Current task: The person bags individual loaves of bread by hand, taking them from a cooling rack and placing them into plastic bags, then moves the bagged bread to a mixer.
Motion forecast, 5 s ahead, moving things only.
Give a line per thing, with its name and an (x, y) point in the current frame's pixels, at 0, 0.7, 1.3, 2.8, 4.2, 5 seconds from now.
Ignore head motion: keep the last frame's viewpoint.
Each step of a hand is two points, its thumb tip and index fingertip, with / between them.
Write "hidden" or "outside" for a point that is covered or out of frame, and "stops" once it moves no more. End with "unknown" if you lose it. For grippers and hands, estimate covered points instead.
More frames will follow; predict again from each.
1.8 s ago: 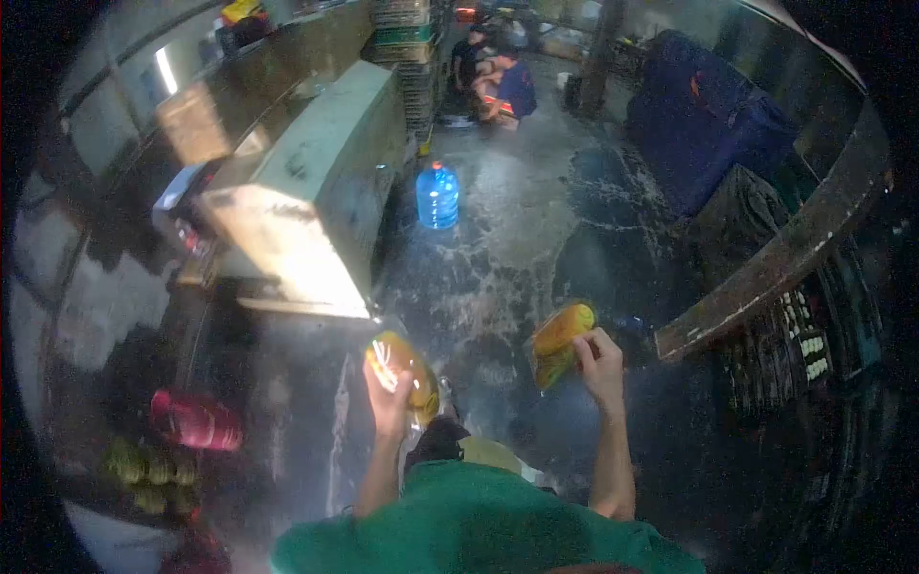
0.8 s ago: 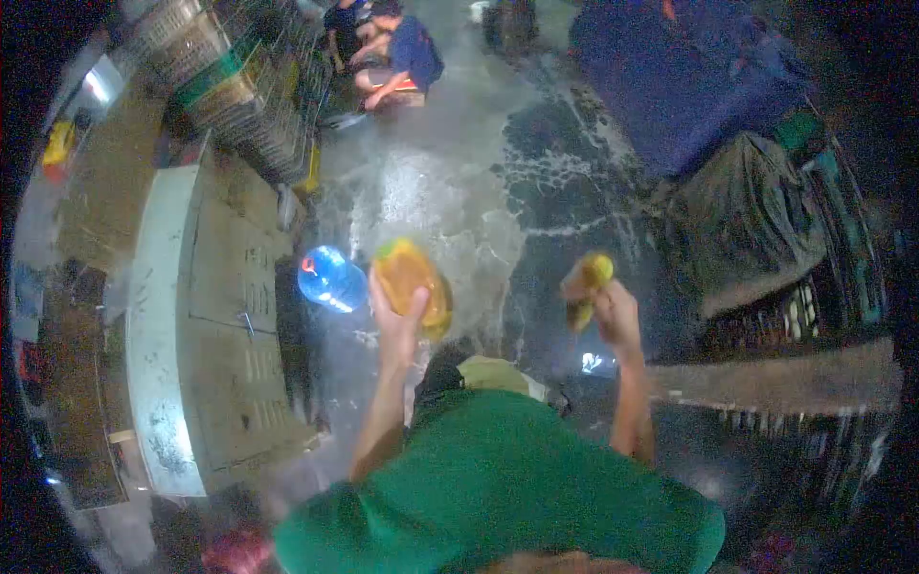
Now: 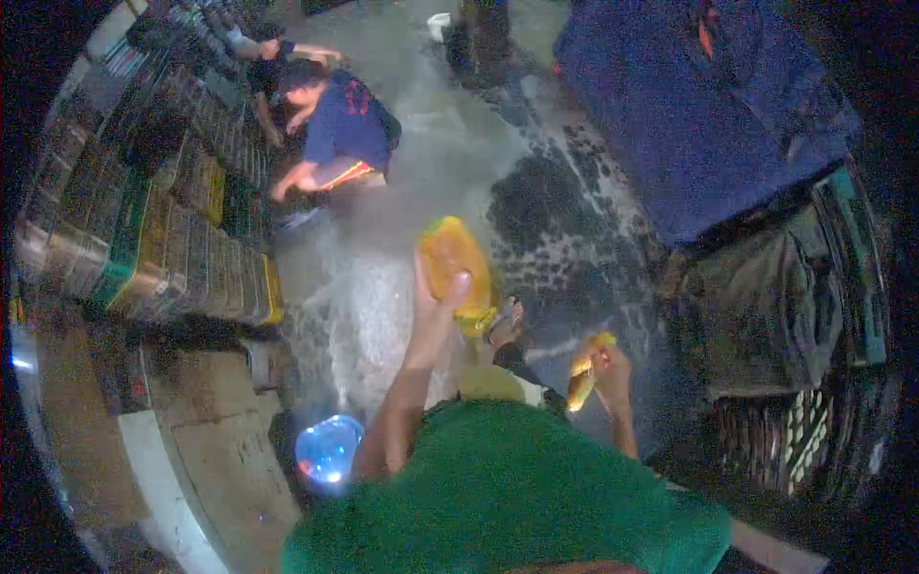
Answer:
bread loaf in clear plastic bag: (455, 267) (423, 64) outside outside outside outside
bread loaf in clear plastic bag: (589, 366) (493, 37) (491, 9) outside outside outside
left hand: (466, 273)/(435, 236) (428, 60)/(406, 61) outside outside outside outside
right hand: (593, 351)/(596, 349) (506, 34)/(510, 35) (494, 5)/(495, 7) outside outside outside

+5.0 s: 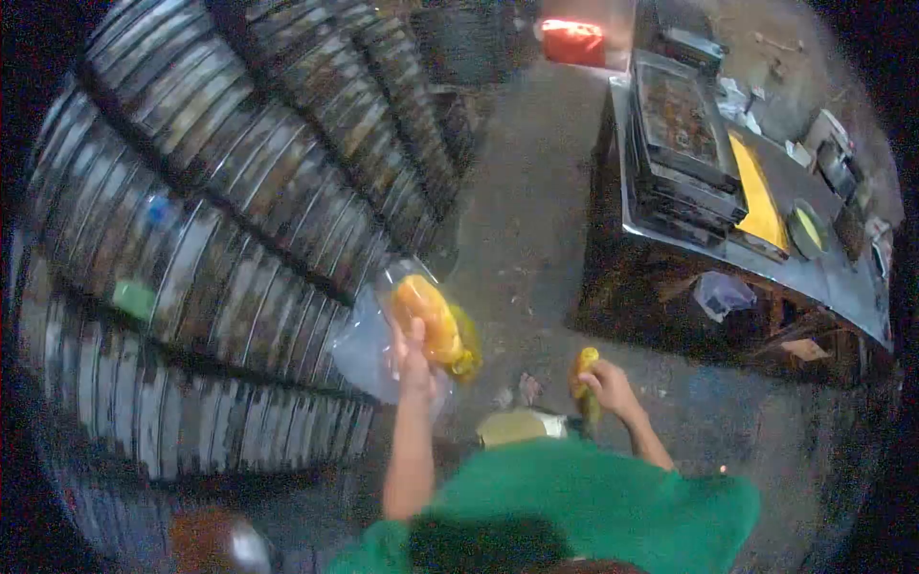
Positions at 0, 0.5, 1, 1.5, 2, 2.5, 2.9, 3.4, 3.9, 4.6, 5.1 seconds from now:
bread loaf in clear plastic bag: (429, 319) (407, 181) (472, 59) (495, 46) (525, 32) (604, 31) (646, 39) (721, 63) (752, 86) (803, 114) (825, 142)
bread loaf in clear plastic bag: (584, 377) (499, 149) (533, 107) (556, 59) (578, 46) (633, 63) (682, 53) (725, 87) (773, 112) (809, 143) (835, 173)
left hand: (414, 319)/(404, 301) (397, 173)/(394, 176) (464, 51)/(464, 56) (486, 37)/(486, 45) (521, 24)/(527, 30) (601, 23)/(604, 28) (646, 31)/(648, 38) (722, 58)/(723, 64) (753, 80)/(750, 83) (803, 110)/(802, 113) (827, 139)/(823, 139)
right hand: (586, 374)/(590, 373) (509, 138)/(515, 140) (532, 92)/(535, 95) (554, 48)/(557, 51) (580, 36)/(582, 38) (634, 53)/(635, 56) (680, 44)/(681, 47) (725, 78)/(726, 81) (771, 103)/(772, 106) (811, 137)/(811, 139) (836, 166)/(837, 169)

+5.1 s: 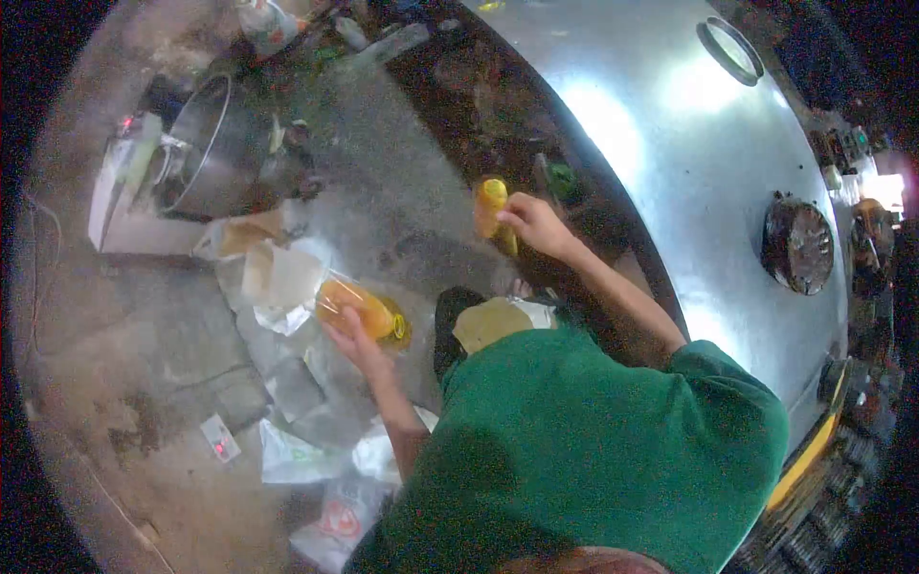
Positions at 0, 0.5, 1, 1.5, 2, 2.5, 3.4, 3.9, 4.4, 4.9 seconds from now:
bread loaf in clear plastic bag: (360, 311) (351, 125) (418, 146) (459, 144) (469, 158) (488, 148) (576, 155) (565, 163) hidden hidden
bread loaf in clear plastic bag: (492, 211) (487, 152) (564, 156) (558, 144) (553, 152) (552, 147) (549, 150) (549, 150) hidden hidden
left hand: (346, 309)/(322, 312) (348, 121)/(332, 122) (418, 141)/(403, 147) (461, 144)/(448, 146) (471, 158)/(459, 157) (489, 147)/(482, 145) (478, 211)/(478, 211) (462, 213)/(461, 214) (428, 235)/(427, 231) (401, 230)/(398, 232)
right hand: (499, 219)/(504, 212) (494, 140)/(494, 149) (558, 142)/(559, 142) (564, 141)/(565, 142) (562, 147)/(566, 148) (561, 148)/(565, 148) (549, 170)/(557, 169) (553, 180)/(558, 180) (526, 239)/(527, 240) (441, 198)/(446, 198)

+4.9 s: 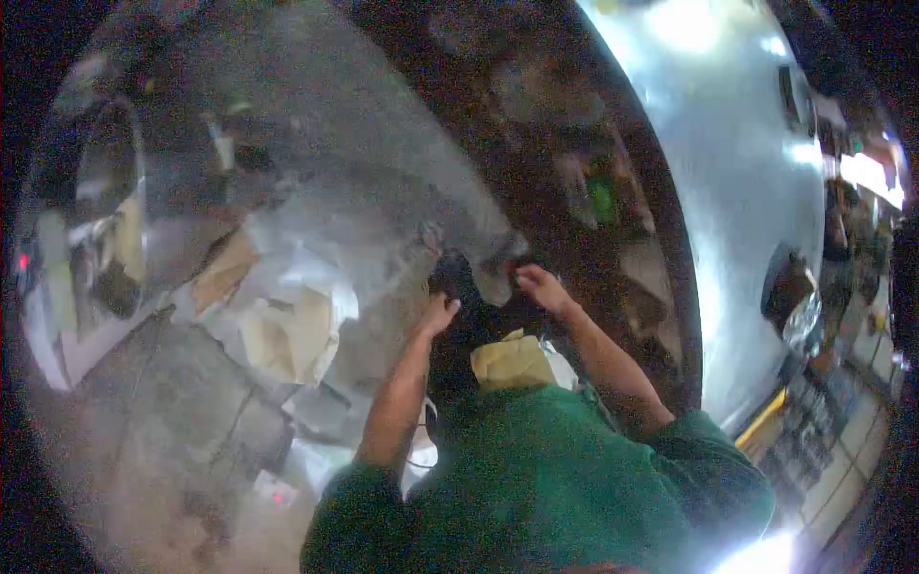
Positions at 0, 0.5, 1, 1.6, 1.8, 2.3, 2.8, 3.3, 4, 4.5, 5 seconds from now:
left hand: (458, 300)/(446, 292) (371, 287)/(390, 290) (298, 409)/(295, 385) (404, 564)/(406, 554) outside unknown
right hand: (520, 278)/(520, 270) (584, 219)/(579, 211) (477, 158)/(468, 149) (396, 505)/(389, 496) (289, 411)/(295, 430) (110, 205)/(117, 210) (106, 231)/(111, 233) (98, 245)/(102, 250) unknown

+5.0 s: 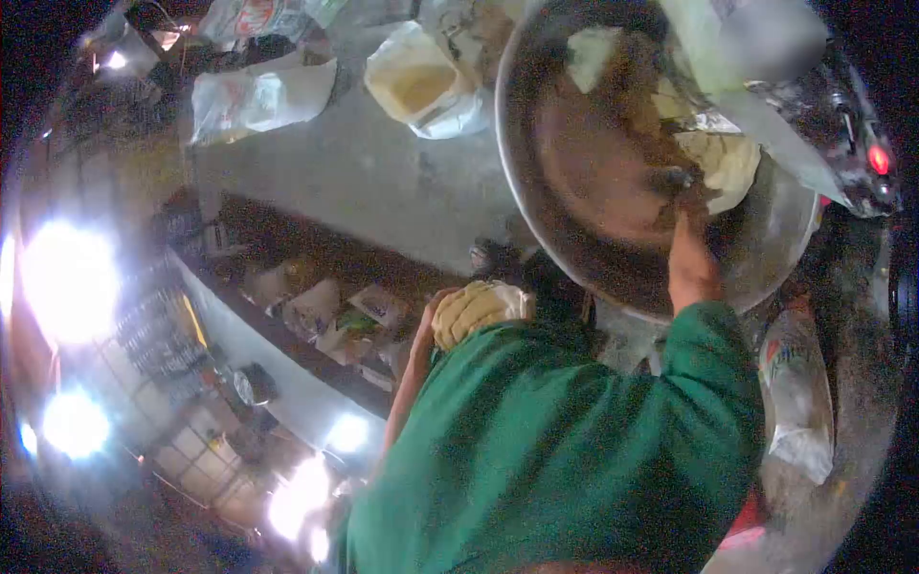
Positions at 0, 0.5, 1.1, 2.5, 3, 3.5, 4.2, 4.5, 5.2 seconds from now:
left hand: (453, 299)/(458, 291) (451, 287)/(459, 279) (434, 281)/(438, 276) (452, 295)/(460, 301) (438, 275)/(445, 276) (430, 273)/(431, 270) (440, 272)/(443, 265) (436, 290)/(437, 283) (435, 260)/(440, 254)
right hand: (667, 172)/(670, 173) (621, 185)/(619, 189) (634, 251)/(640, 243) (571, 199)/(570, 192) (591, 214)/(590, 215) (628, 252)/(634, 244) (543, 292)/(555, 275) (568, 184)/(577, 179) (610, 204)/(611, 206)

